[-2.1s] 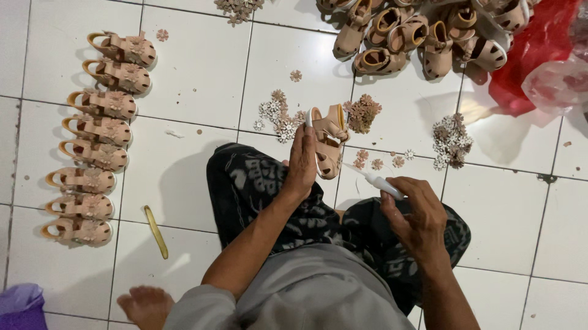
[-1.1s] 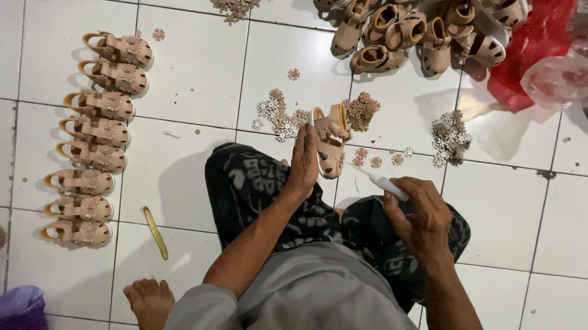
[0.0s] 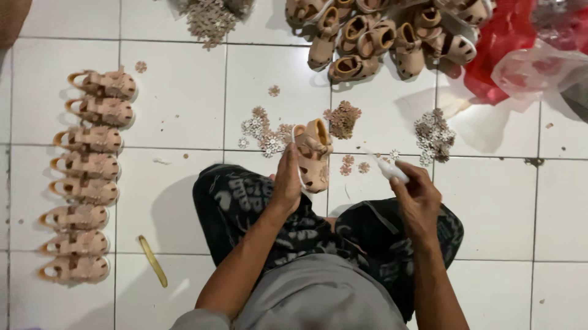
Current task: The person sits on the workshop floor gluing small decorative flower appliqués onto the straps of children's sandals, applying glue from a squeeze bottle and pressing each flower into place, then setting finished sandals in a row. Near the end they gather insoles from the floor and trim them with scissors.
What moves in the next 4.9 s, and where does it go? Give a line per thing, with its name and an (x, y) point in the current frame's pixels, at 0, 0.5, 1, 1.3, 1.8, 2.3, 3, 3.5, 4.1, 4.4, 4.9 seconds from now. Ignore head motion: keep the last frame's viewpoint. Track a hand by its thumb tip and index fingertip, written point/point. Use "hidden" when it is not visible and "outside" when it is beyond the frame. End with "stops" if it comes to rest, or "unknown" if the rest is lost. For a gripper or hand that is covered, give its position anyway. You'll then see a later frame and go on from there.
beige child's sandal: (312, 156) (307, 166) (311, 166) (310, 167) (322, 167) (326, 163) (317, 165) (317, 168) (330, 174) (350, 184) (349, 194)
white glue squeeze bottle: (391, 171) (383, 134) stops
beige flower appliqué: hidden hidden hidden (428, 165) (419, 162) (346, 196) (333, 190) (332, 191) (333, 196) (331, 210) hidden
left hand: (289, 149)/(297, 141) (285, 155)/(304, 153) (290, 156)/(305, 153) (289, 158)/(307, 154) (301, 156)/(321, 151) (304, 164)/(306, 151) (302, 173)/(302, 155) (302, 174)/(306, 157) (308, 167)/(321, 157) (335, 168)/(348, 159) (343, 175)/(355, 171)
right hand: (392, 180)/(399, 162) (373, 131)/(384, 129) (420, 156)/(432, 156) (428, 166)/(427, 158) (421, 167)/(416, 158) (352, 203)/(351, 199) (339, 196)/(340, 196) (338, 195)/(339, 196) (367, 191)/(367, 194) (355, 200)/(357, 182) (335, 215)/(337, 214)

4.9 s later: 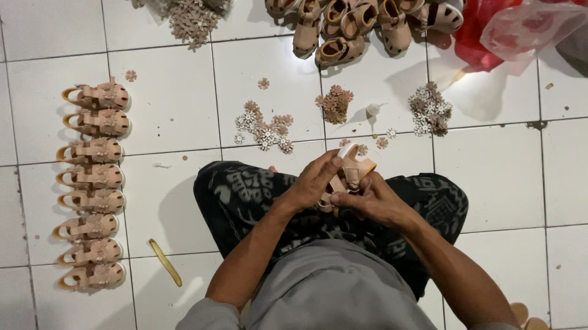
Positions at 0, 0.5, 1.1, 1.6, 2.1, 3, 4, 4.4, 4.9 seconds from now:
beige child's sandal: (345, 176) (347, 178) (349, 175) (349, 173) (350, 170) (341, 167) (312, 154) (305, 151) (314, 146)
white glue squeeze bottle: (372, 111) (372, 111) (372, 111) (372, 111) (372, 111) (372, 111) (375, 114) (380, 127) (397, 186)
beige flower appliqué: hidden hidden hidden hidden hidden (330, 178) (301, 170) hidden hidden
left hand: (337, 158)/(351, 153) (340, 158)/(349, 162) (344, 160)/(348, 144) (340, 152)/(352, 142) (338, 148)/(354, 155) (321, 144)/(345, 150) (288, 142)/(315, 140) (281, 139)/(308, 136) (290, 138)/(314, 130)
right hand: (334, 199)/(337, 198) (336, 199)/(336, 196) (335, 194)/(334, 192) (338, 188)/(341, 190) (343, 187)/(342, 183) (350, 190)/(355, 185) (365, 113)/(389, 97) (375, 127)/(383, 124) (397, 191)/(403, 177)

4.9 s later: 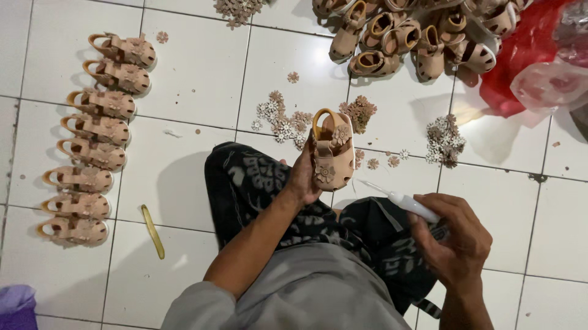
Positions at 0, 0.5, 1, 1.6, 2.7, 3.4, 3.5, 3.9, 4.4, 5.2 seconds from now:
beige child's sandal: (333, 150) (337, 150) (339, 152) (340, 152) (342, 152) (343, 154) stops
white glue squeeze bottle: (415, 206) (406, 214) (405, 215) (407, 215) (409, 215) (405, 215) (404, 214) (404, 216) stops
right hand: (413, 211)/(423, 198) (403, 219)/(414, 203) (400, 219)/(413, 205) (402, 220)/(413, 205) (406, 221)/(418, 208) (401, 221)/(414, 207) stops

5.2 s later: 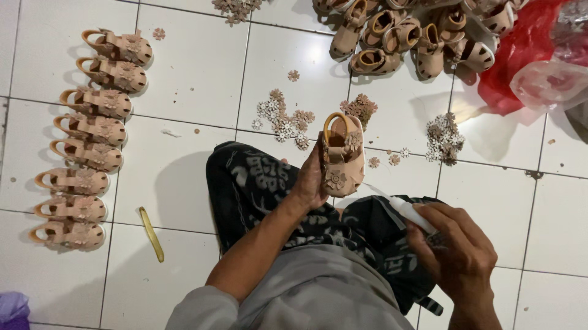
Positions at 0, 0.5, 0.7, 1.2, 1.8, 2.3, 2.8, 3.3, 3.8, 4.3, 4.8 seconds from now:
beige child's sandal: (343, 155) (331, 152) (321, 153) (303, 157) (321, 154) (327, 153) (333, 150) (345, 152) (337, 153) (317, 154) (315, 152)
white glue squeeze bottle: (414, 216) (454, 199) (444, 178) (406, 139) (397, 132) stops
beige flower appliqué: (394, 159) (394, 159) (394, 159) (394, 159) (394, 159) (390, 158) (379, 171) (370, 173) (391, 165) (383, 163) (375, 162)
beige flower appliqué: (374, 162) (374, 162) (374, 162) (374, 162) (374, 162) (374, 162) (374, 162) (374, 162) (374, 162) (357, 154) (357, 153)
left hand: (319, 138)/(348, 138) (311, 136)/(337, 137) (304, 140)/(329, 140) (287, 145)/(307, 144) (307, 141)/(328, 143) (310, 138)/(335, 141) (314, 136)/(337, 135) (324, 136)/(348, 137) (316, 137)/(339, 136) (296, 140)/(317, 137) (294, 140)/(314, 136)
right hand: (409, 221)/(420, 206) (449, 204)/(454, 195) (439, 184)/(444, 173) (394, 137)/(405, 136) (390, 160)/(399, 161) (382, 155)/(392, 157) (380, 178)/(380, 170) (375, 175)/(370, 177) (395, 167)/(393, 170) (353, 150)/(359, 149) (357, 152)/(360, 150)

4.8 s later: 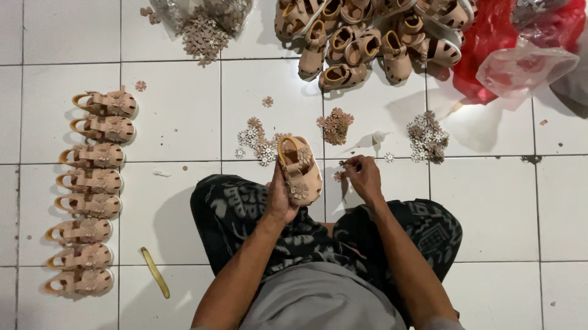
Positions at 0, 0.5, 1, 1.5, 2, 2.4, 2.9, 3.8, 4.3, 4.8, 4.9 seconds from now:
beige child's sandal: (300, 171) (313, 169) (315, 169) (315, 169) (325, 181) (328, 196) (331, 206) (326, 210) (287, 208) (160, 197) (155, 189)
beige flower appliqué: (345, 164) (331, 185) (325, 189) (325, 191) (323, 205) (318, 215) (319, 223) (312, 228) (278, 227) hidden hidden
left hand: (276, 162)/(297, 155) (288, 160)/(312, 153) (289, 159)/(315, 155) (289, 158)/(317, 156) (306, 160)/(333, 167) (322, 168)/(339, 181) (327, 179)/(339, 191) (322, 184)/(333, 194) (271, 202)/(293, 197) (140, 199)/(156, 184) (134, 190)/(151, 177)
right hand: (344, 163)/(347, 160) (340, 186)/(338, 191) (335, 188)/(336, 191) (334, 190)/(336, 193) (331, 203)/(340, 183) (328, 219)/(334, 217) (327, 228)/(330, 232) (320, 233)/(321, 238) (287, 230)/(287, 226) (316, 225)/(313, 211) (321, 226)/(319, 213)

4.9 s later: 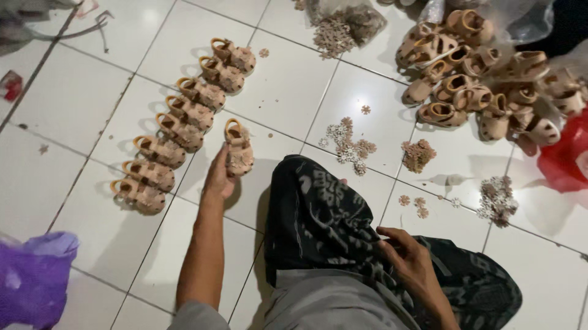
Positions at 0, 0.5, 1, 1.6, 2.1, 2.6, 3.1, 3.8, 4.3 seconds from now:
left hand: (224, 140)/(238, 136) (186, 109)/(192, 104) (250, 111)/(239, 92) outside outside outside outside outside outside
right hand: (382, 243)/(379, 231) (373, 250)/(373, 236) (393, 252)/(395, 234) outside outside unknown

